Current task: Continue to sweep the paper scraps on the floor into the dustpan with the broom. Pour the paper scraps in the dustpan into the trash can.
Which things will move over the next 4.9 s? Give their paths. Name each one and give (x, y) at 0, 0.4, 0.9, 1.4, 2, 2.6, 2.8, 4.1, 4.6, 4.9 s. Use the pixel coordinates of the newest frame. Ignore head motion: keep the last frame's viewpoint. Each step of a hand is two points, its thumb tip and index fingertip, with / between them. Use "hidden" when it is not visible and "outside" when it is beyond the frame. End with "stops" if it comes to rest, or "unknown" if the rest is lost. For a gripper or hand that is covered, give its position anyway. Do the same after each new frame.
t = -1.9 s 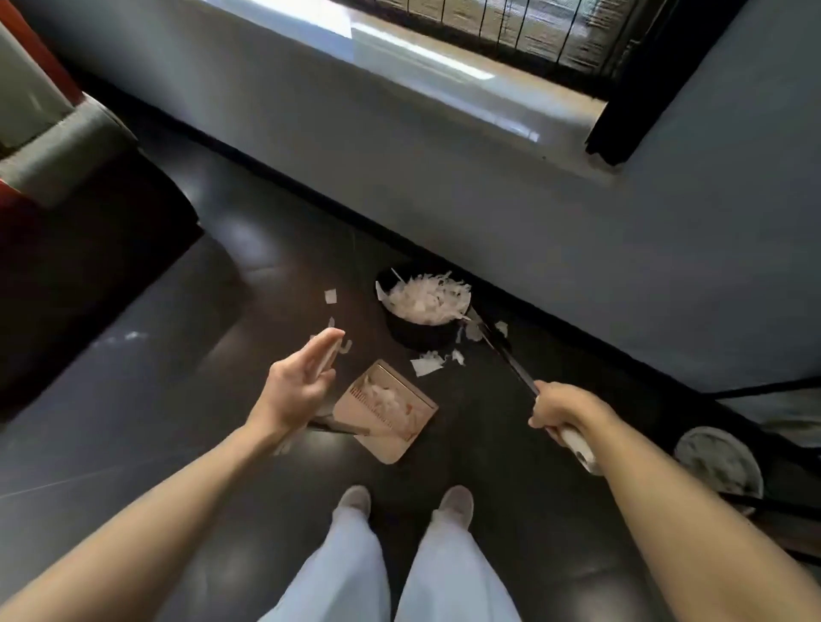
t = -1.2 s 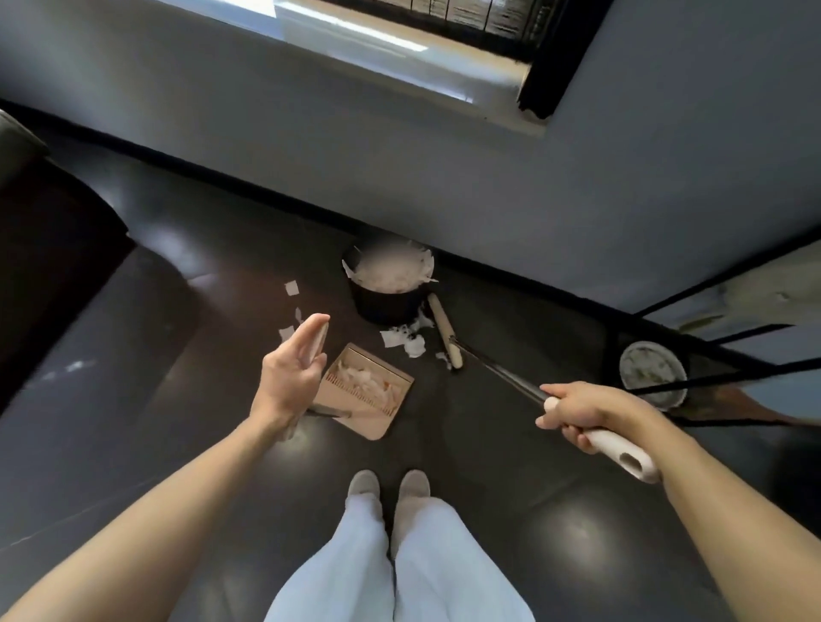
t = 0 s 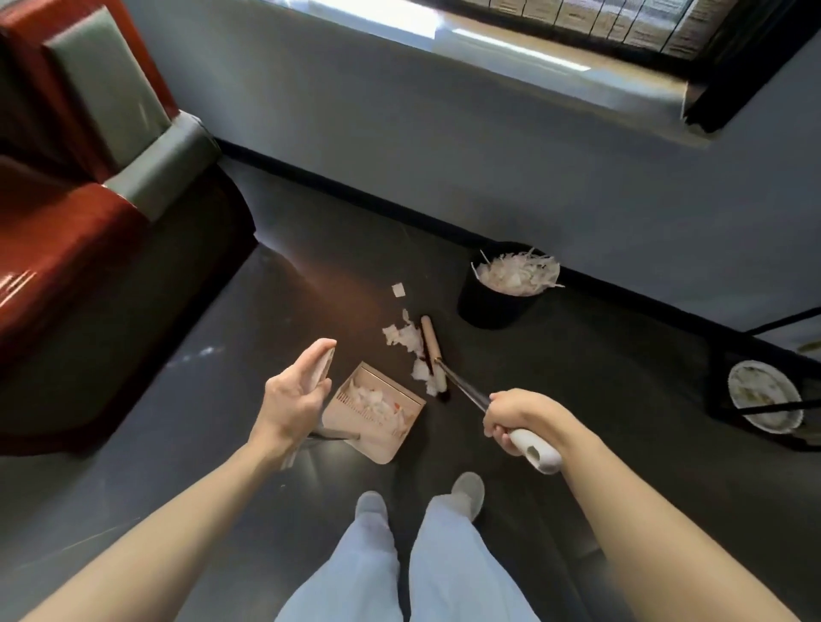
broom with white grip: (467, 390) (448, 304) (436, 313) (421, 381) (387, 405) (385, 413) (364, 438) (568, 519) (725, 564) (745, 586)
pink long-handled dustpan: (372, 414) (351, 381) (348, 363) (312, 394) (319, 384) (305, 397) (313, 403) (426, 328) (537, 276) (570, 309)
white paper scraps: (409, 344) (393, 313) (392, 305) (339, 365) (326, 369) (314, 378) (323, 373) (440, 301) (568, 312) (582, 339)
left hand: (328, 380)/(335, 339) (301, 359)/(304, 313) (284, 353)/(281, 307) (280, 352)/(286, 312) (298, 335)/(312, 296) (294, 340)/(306, 300) (303, 338)/(315, 306) (350, 281)/(385, 222) (469, 386)/(559, 404) (536, 464)/(574, 367)
right hand: (494, 432)/(485, 418) (494, 357)/(485, 347) (477, 344)/(460, 320) (476, 432)/(455, 386) (408, 452)/(411, 420) (407, 469)/(409, 427) (385, 503)/(388, 451) outside outside outside

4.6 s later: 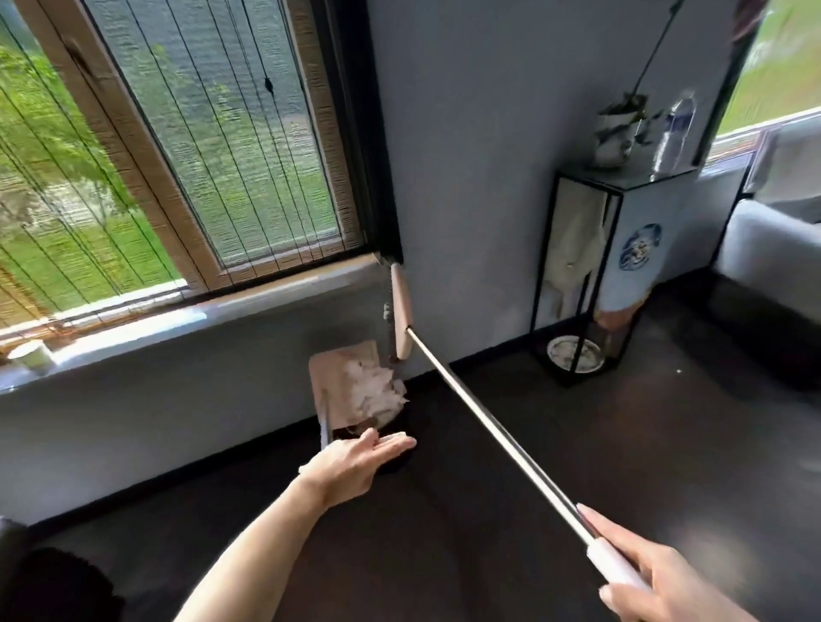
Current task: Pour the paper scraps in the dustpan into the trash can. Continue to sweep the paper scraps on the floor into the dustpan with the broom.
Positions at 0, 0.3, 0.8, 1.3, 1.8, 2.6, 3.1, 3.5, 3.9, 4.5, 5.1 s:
broom with white grip: (494, 427) (511, 429) (480, 438) (467, 449) (478, 462) (417, 482) (455, 444) (499, 455) (491, 460) (546, 447) (520, 422)
pink long-handled dustpan: (344, 387) (370, 388) (368, 389) (356, 362) (355, 389) (317, 377) (323, 349) (368, 394) (364, 356) (431, 518) (463, 506)
white paper scraps: (375, 391) (384, 398) (380, 400) (381, 390) (403, 408) (435, 424) stops
left hand: (365, 482)/(411, 439) (427, 482)/(403, 415) (413, 516)/(375, 506) (382, 535)/(348, 501) (385, 549)/(352, 520) (366, 526)/(318, 523) (376, 496)/(327, 496) (421, 566)/(380, 542) (405, 503)/(361, 477) (367, 401)/(350, 360) (396, 441)/(379, 411)
right hand: (596, 592)/(568, 502) (587, 571)/(565, 480) (541, 574)/(524, 486) (519, 571)/(504, 486) (526, 592)/(515, 508) (446, 557)/(438, 504) (487, 522)/(479, 464) (539, 541)/(527, 482) (524, 535)/(514, 480) (577, 506)/(560, 456) (550, 452)/(538, 432)

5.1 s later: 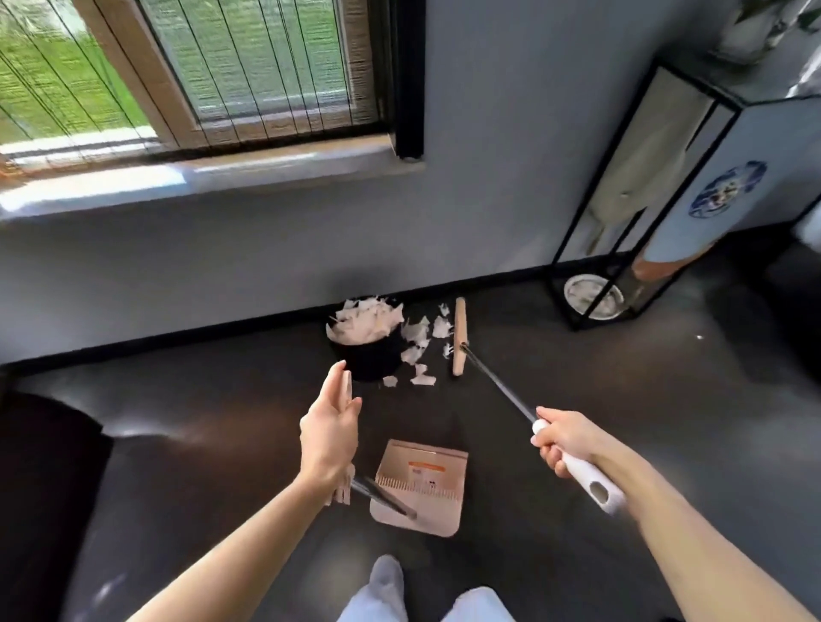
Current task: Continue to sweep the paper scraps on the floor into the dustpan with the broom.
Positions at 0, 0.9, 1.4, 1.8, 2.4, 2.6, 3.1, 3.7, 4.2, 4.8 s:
broom with white grip: (511, 395) (517, 277) (512, 239) (485, 270) (477, 372) (474, 391) (456, 394) (472, 446) (441, 519) (428, 471)
pink long-handled dustpan: (417, 489) (484, 322) (485, 312) (476, 313) (432, 396) (415, 428) (408, 452) (354, 537) (322, 528) (317, 523)
white paper scraps: (423, 344) (456, 298) (463, 297) (463, 297) (429, 356) (414, 381) (411, 393) (383, 463) (362, 463) (352, 459)
left hand: (356, 398)/(342, 358) (430, 317)/(410, 287) (427, 311)/(411, 278) (420, 327)/(412, 283) (386, 395)/(373, 352) (368, 419)/(356, 375) (347, 456)/(330, 414) (284, 521)/(274, 474) (278, 481)/(267, 440) (259, 495)/(249, 451)
right hand: (536, 441)/(529, 409) (550, 289)/(530, 291) (542, 246)/(525, 251) (521, 275)/(506, 284) (508, 398)/(491, 384) (510, 412)/(491, 409) (509, 417)/(484, 404) (508, 474)/(496, 465) (463, 590)/(464, 565) (464, 513)/(452, 472)

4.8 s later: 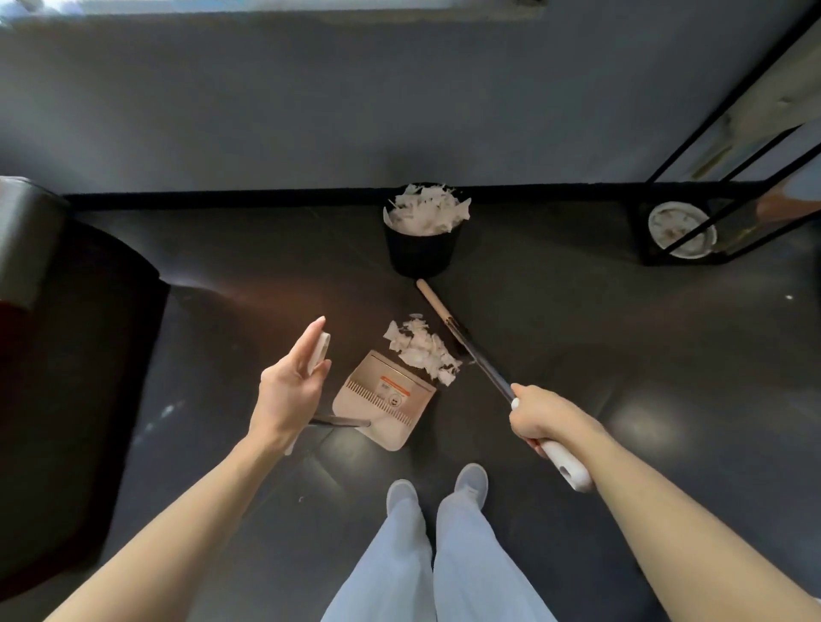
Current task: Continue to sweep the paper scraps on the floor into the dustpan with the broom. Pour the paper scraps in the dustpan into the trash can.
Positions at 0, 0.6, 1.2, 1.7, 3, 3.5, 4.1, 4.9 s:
broom with white grip: (494, 376) (491, 429) (543, 421) (502, 449) (576, 281) (628, 257) (568, 284) (562, 305)
pink long-handled dustpan: (382, 401) (384, 403) (410, 423) (410, 427) (414, 316) (409, 142) (453, 198) (439, 190)
white paper scraps: (423, 349) (405, 390) (423, 424) (424, 415) (417, 263) (414, 154) (449, 221) (432, 220)
left hand: (327, 364)/(320, 319) (336, 349)/(330, 307) (363, 370)/(369, 326) (369, 369)/(373, 329) (170, 205)/(104, 111) (354, 196)/(402, 148) (494, 358)/(447, 333) (443, 372)/(411, 319)
right hand: (528, 422)/(517, 381) (554, 481)/(516, 426) (579, 486)/(566, 430) (545, 495)/(520, 451) (626, 366)/(607, 291) (682, 345)/(660, 268) (592, 357)/(589, 301) (582, 387)/(582, 327)

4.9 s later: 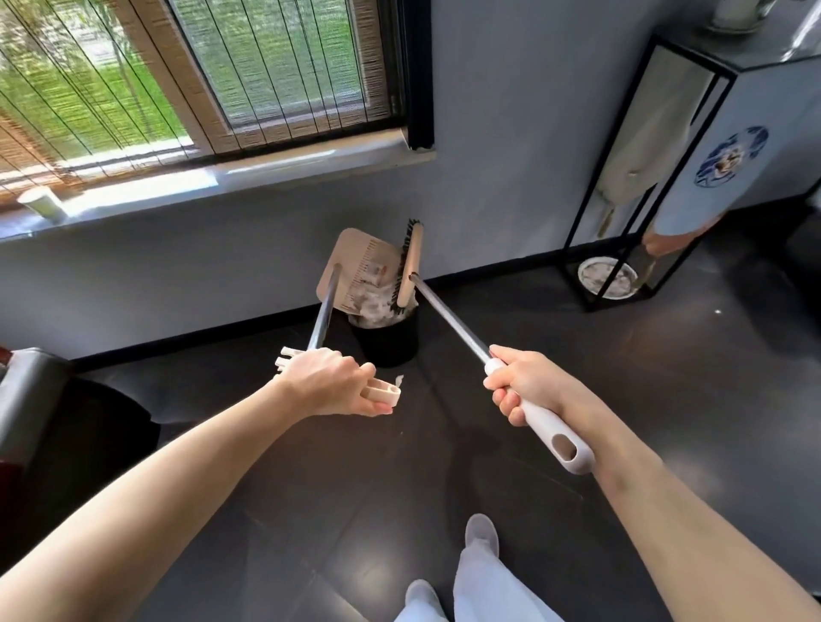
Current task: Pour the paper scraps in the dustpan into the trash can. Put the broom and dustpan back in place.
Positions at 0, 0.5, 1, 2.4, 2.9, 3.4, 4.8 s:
broom with white grip: (462, 330) (453, 356) (467, 359) (457, 369) (484, 395) (566, 457) (438, 347)
pink long-handled dustpan: (359, 273) (342, 271) (361, 283) (370, 259) (345, 280) (362, 520) (379, 368)
left hand: (390, 401)/(362, 368) (374, 406)/(345, 370) (386, 461)/(364, 420) (340, 480)/(312, 443) (367, 470)/(309, 458) (284, 435)/(254, 373) (327, 355)/(316, 318)
right hand: (488, 383)/(485, 345) (473, 409)/(472, 366) (488, 418)/(488, 375) (477, 419)/(477, 380) (507, 448)/(498, 407) (605, 500)/(581, 464) (481, 346)/(469, 356)

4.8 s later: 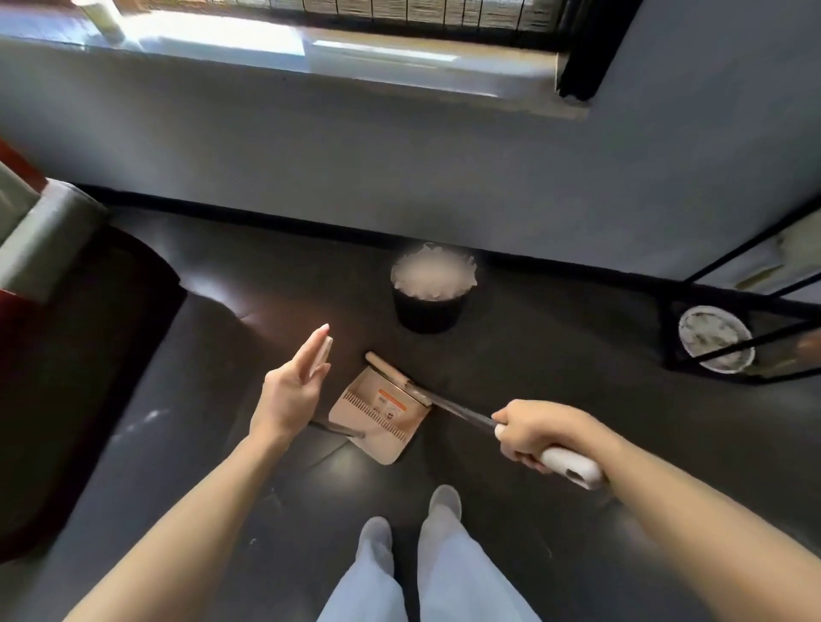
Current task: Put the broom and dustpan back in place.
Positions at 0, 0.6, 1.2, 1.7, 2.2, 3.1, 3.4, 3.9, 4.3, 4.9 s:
broom with white grip: (464, 413) (462, 420) (419, 477) (566, 621) outside outside outside (378, 373) (321, 187) (310, 98)
pink long-handled dustpan: (378, 415) (356, 430) (252, 438) (247, 514) (455, 329) outside outside (90, 529) (147, 319) (235, 157)
left hand: (325, 366)/(325, 322) (309, 385)/(306, 340) (188, 417)/(171, 372) (231, 540)/(306, 524) (389, 519)/(463, 554) outside/(465, 614) (63, 423)/(117, 377) (14, 247)/(49, 212) (123, 144)/(164, 118) (235, 59)/(264, 34)
right hand: (519, 450)/(499, 441) (497, 459)/(477, 442) (455, 585)/(461, 497) outside outside outside unknown

